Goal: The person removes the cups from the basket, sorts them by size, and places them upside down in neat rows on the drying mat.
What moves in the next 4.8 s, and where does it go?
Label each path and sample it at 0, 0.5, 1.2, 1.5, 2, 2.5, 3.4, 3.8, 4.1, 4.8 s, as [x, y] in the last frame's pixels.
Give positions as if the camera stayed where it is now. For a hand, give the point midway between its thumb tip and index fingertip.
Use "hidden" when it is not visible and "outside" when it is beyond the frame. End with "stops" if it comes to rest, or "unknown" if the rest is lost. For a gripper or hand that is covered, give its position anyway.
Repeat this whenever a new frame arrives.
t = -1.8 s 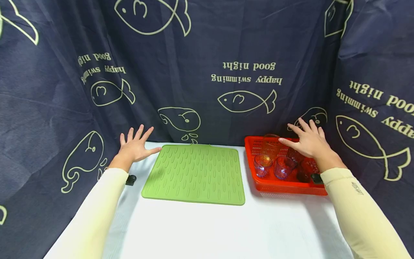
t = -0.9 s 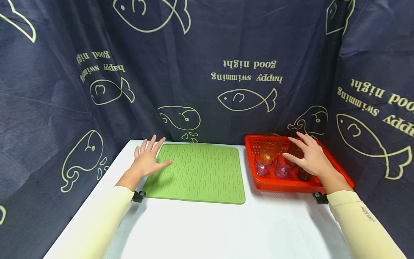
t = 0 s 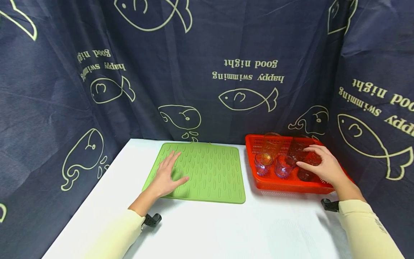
small smoky gray glass: [309, 168] [309, 168] [309, 168] [309, 168] [309, 168] [309, 167] [310, 166] [310, 164] [308, 163] [297, 161]
left hand: [185, 165] [193, 175] [201, 182] [203, 184] [206, 186] [206, 186] [203, 181] [202, 179] [202, 178] [207, 178]
right hand: [304, 158] [309, 160] [310, 164] [310, 165] [311, 167] [312, 168] [313, 165] [312, 163] [310, 161] [298, 159]

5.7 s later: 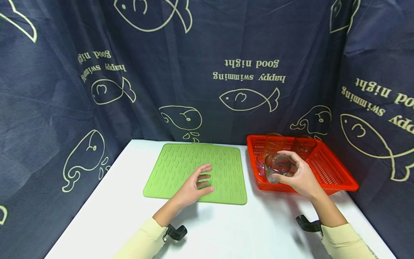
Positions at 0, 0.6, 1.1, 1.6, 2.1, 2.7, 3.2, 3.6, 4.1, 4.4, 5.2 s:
small smoky gray glass: [278, 168] [259, 169] [243, 173] [236, 176] [234, 177] [233, 176] [230, 176] [227, 178] [223, 178] [219, 174] [206, 162]
left hand: [213, 177] [218, 177] [222, 176] [228, 175] [231, 176] [228, 175] [222, 175] [219, 178] [215, 177] [205, 177] [168, 178]
right hand: [277, 165] [260, 170] [243, 174] [235, 177] [230, 180] [230, 179] [233, 176] [233, 179] [229, 179] [225, 175] [212, 161]

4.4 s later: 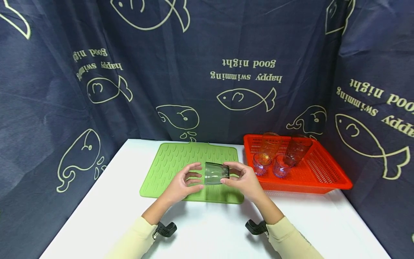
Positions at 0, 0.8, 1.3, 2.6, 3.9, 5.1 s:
small smoky gray glass: [216, 173] [203, 161] [198, 153] [183, 150] [174, 154] [172, 154]
left hand: [203, 176] [165, 178] [155, 181] [152, 184] unknown
right hand: [222, 174] [209, 161] [203, 153] [186, 146] [174, 149] [173, 151]

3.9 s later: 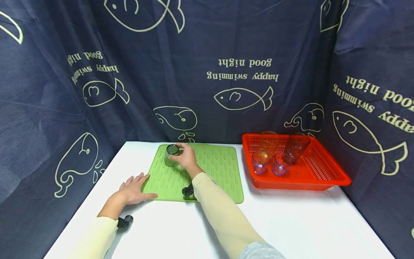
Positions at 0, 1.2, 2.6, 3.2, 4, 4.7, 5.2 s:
right hand: [172, 151] [171, 152] [206, 168] [225, 177] [262, 167] [284, 155] [288, 152]

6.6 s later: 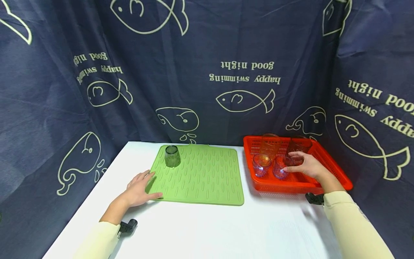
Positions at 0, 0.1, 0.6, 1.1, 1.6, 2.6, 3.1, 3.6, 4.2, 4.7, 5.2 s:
small pale blue glass: [281, 168] [281, 168] [281, 168] [281, 168] [281, 168] [282, 167] [283, 165] [284, 162] [277, 162] [265, 166] [255, 169]
left hand: [158, 183] [160, 183] [173, 181] [186, 183] [193, 183] [201, 181] [202, 178] [202, 176] [207, 172] [208, 172] [211, 172]
right hand: [288, 162] [288, 162] [287, 164] [286, 164] [285, 165] [285, 163] [287, 161] [287, 159] [278, 159] [267, 163] [256, 168]

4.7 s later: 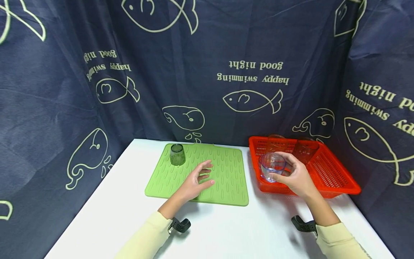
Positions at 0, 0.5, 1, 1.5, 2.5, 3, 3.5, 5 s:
small pale blue glass: [272, 167] [262, 170] [249, 172] [241, 174] [235, 178] [234, 177] [232, 177] [223, 176]
left hand: [213, 171] [216, 172] [220, 173] [225, 173] [227, 175] [228, 177] [224, 176] [215, 174]
right hand: [274, 165] [262, 169] [252, 174] [243, 175] [230, 180] [229, 180] [230, 177] [229, 176]

